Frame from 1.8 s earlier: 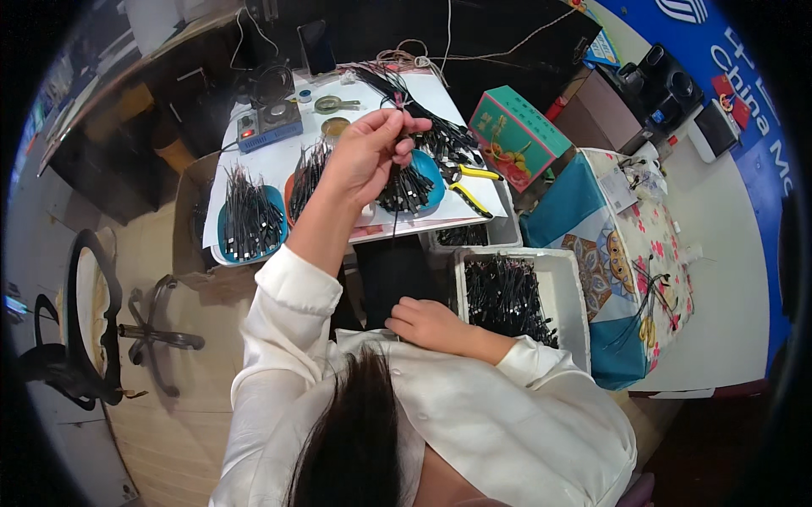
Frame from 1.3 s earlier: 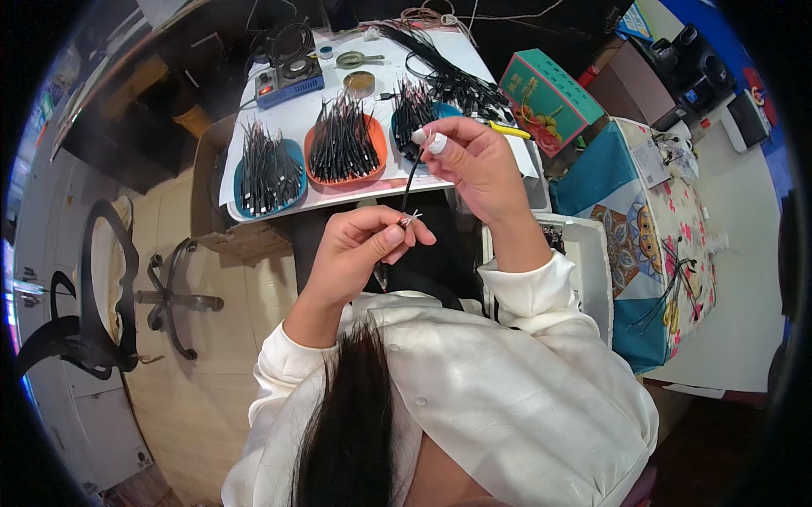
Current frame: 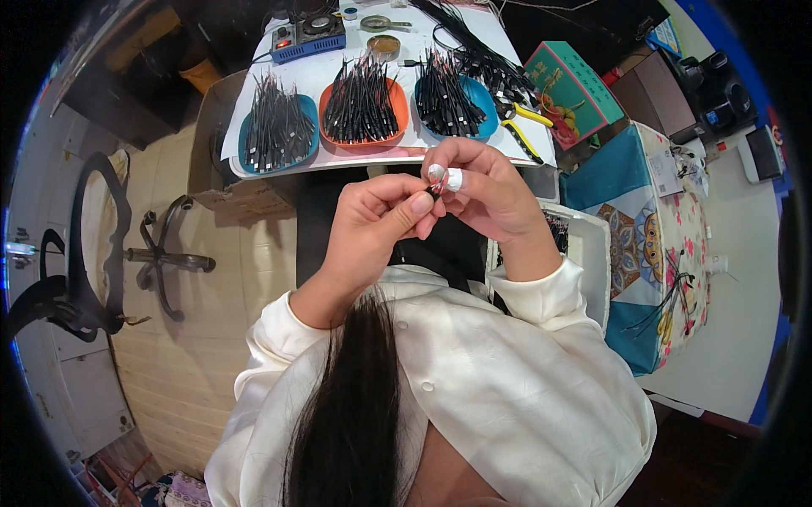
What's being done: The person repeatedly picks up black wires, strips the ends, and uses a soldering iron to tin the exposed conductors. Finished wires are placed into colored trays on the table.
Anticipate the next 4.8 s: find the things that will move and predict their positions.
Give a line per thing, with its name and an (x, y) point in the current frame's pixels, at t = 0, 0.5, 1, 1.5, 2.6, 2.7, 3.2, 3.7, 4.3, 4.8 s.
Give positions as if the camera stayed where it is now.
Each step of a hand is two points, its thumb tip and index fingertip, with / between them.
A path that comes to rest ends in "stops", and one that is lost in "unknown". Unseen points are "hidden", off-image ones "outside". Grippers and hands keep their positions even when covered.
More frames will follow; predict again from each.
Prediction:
bunch of black cables with stripped ends: (431, 195) (438, 207) (432, 201) (426, 207) (411, 237) (413, 239) (411, 242) (416, 244) (410, 264) (409, 270)
left hand: (424, 196)/(437, 201) (435, 209)/(448, 211) (426, 204)/(438, 211) (422, 209)/(435, 215) (408, 243)/(411, 254) (410, 244)/(413, 254) (401, 254)/(413, 241) (411, 252)/(412, 247) (403, 270)/(409, 263) (404, 271)/(411, 266)
right hand: (453, 175)/(438, 171) (451, 187)/(433, 185) (440, 184)/(424, 171) (430, 191)/(421, 165) (437, 242)/(431, 223) (437, 242)/(432, 228) (436, 240)/(436, 243) (448, 247)/(441, 235) (446, 256)/(436, 241) (435, 258)/(433, 253)

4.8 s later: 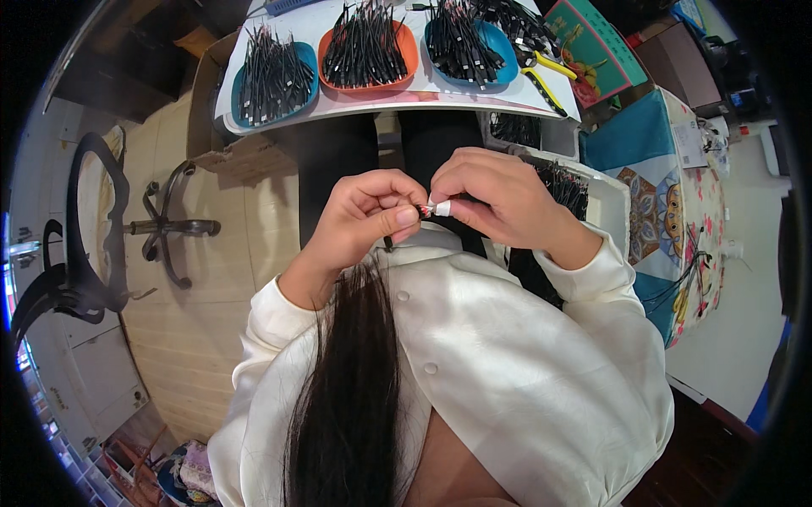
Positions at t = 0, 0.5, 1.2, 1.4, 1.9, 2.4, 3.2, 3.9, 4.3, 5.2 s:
bunch of black cables with stripped ends: (419, 212) (414, 212) (416, 223) (414, 219) (429, 228) (425, 207) (429, 227) (429, 197) (369, 6) (290, 45)
left hand: (413, 212)/(422, 207) (407, 212)/(419, 204) (407, 221)/(419, 215) (405, 218)/(417, 212) (426, 233)/(435, 223) (420, 208)/(427, 201) (420, 223)/(435, 220) (422, 202)/(432, 194) outside outside
right hand: (449, 198)/(446, 192) (440, 202)/(431, 189) (446, 175)/(441, 170) (453, 202)/(444, 178) (456, 228)/(455, 212) (466, 206)/(459, 183) (453, 230)/(448, 220) (444, 203)/(444, 190) (438, 144)/(424, 124) (397, 185)/(384, 185)

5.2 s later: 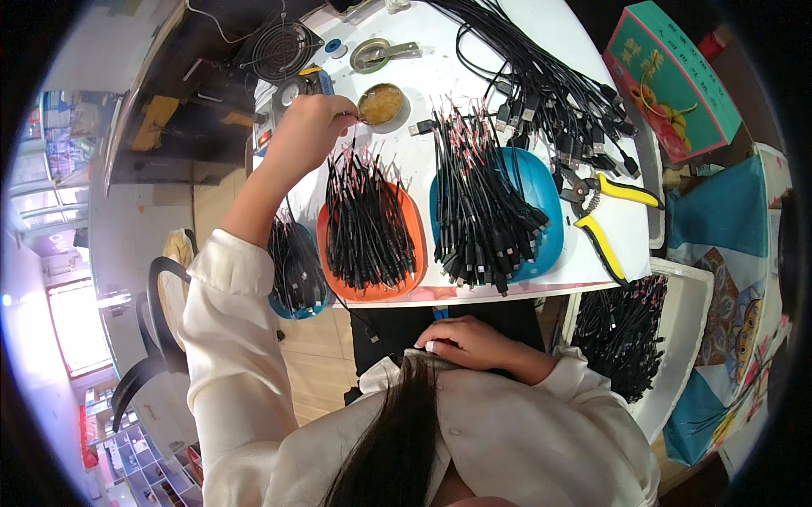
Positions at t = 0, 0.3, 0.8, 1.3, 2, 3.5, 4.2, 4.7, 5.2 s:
bunch of black cables with stripped ends: (292, 222) (290, 218) (276, 214) (269, 215) (265, 230) (639, 497) (650, 492) (665, 433) (649, 327)
left hand: (350, 121)/(353, 115) (351, 120)/(353, 115) (302, 109)/(303, 106) (276, 104)/(275, 105) (262, 107)/(260, 103) (570, 445)/(593, 432) (570, 446)/(592, 431) (520, 387)/(538, 372) (443, 340)/(454, 328)
right hand: (431, 349)/(422, 343) (431, 349)/(423, 344) (435, 347)/(424, 342) (434, 346)/(423, 342) (433, 348)/(423, 344) outside/(603, 504) (647, 499)/(623, 506) (663, 440)/(649, 441) (638, 328)/(643, 331)

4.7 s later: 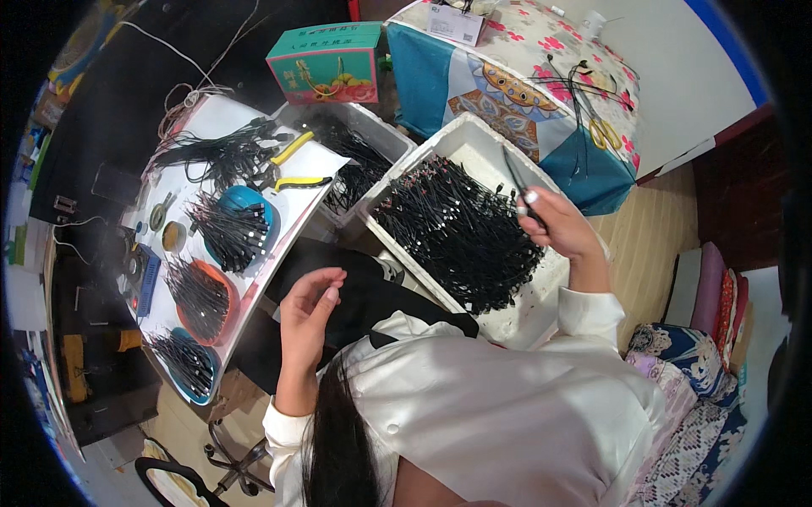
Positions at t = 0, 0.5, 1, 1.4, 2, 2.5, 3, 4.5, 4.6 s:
bunch of black cables with stripped ends: (524, 193) (474, 192) hidden hidden hidden hidden hidden hidden hidden
short black cable: hidden hidden hidden hidden hidden hidden (174, 363) (289, 340) (289, 340)
left hand: (336, 291)/(339, 273) (300, 331)/(301, 319) (312, 330)/(314, 319) (316, 329)/(319, 318) (268, 355)/(268, 344) (189, 345)/(186, 349) (169, 348)/(167, 350) (290, 349)/(287, 348) (290, 349)/(287, 348)
right hand: (533, 196)/(525, 213) (467, 202)/(475, 198) (474, 211)/(480, 208) (475, 208)/(481, 204) (459, 173)/(458, 164) (210, 296)/(212, 286) (215, 285)/(224, 278) (160, 204)/(162, 200) (157, 211)/(161, 208)

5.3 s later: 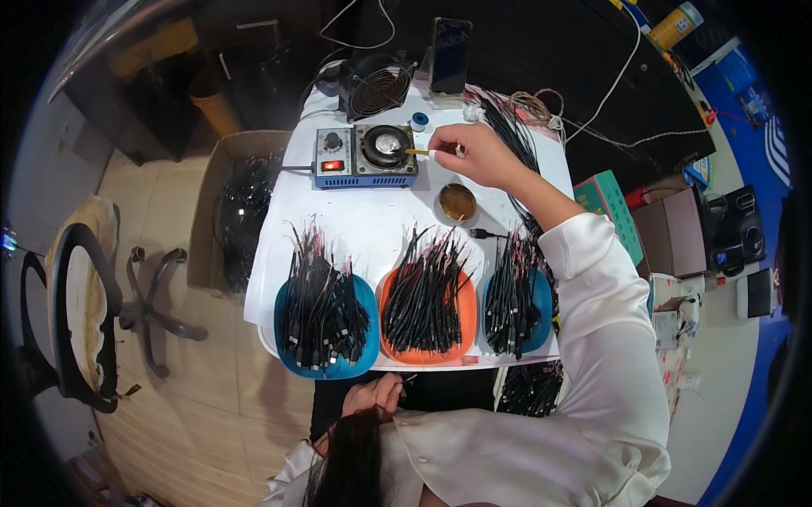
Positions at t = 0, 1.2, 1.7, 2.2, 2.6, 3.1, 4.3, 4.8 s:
small yellow-handled scraper: (417, 152) (408, 142) (405, 147) (408, 154) (415, 144) (413, 140) (416, 131) (417, 134)

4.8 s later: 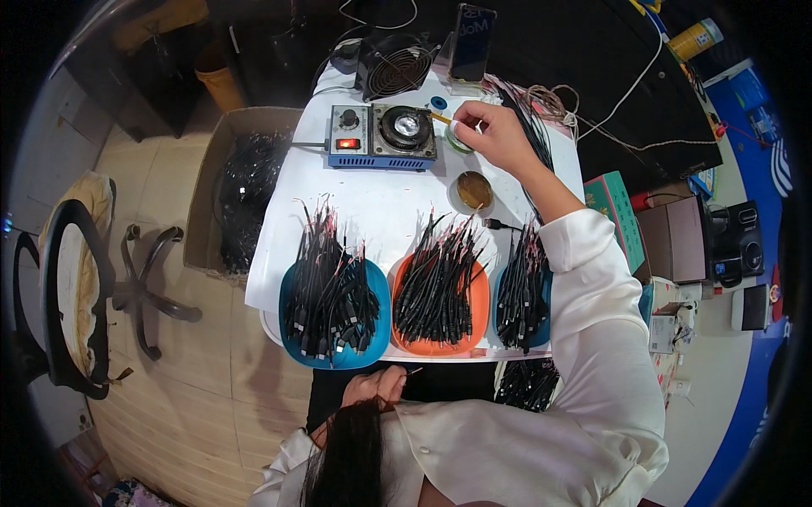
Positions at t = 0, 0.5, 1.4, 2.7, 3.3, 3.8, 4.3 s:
small yellow-handled scraper: (439, 118) (437, 117) (436, 110) (445, 136) (445, 136) (445, 136) hidden
short black cable: (410, 373) (410, 372) (410, 373) (410, 378) (412, 382) (468, 426) (485, 423)
short black cable: hidden hidden hidden (449, 252) (478, 314) (464, 429) (489, 421)
left hand: (401, 379)/(398, 375) (401, 380)/(399, 375) (401, 380)/(399, 376) (409, 382)/(408, 379) (412, 381)/(417, 379) (471, 414)/(479, 406) (489, 419)/(491, 410)
right hand: (455, 128)/(458, 127) (454, 127)/(456, 125) (452, 118)/(449, 124) (453, 251)/(457, 254) (497, 299)/(500, 286) (468, 415)/(465, 405) (509, 412)/(511, 401)

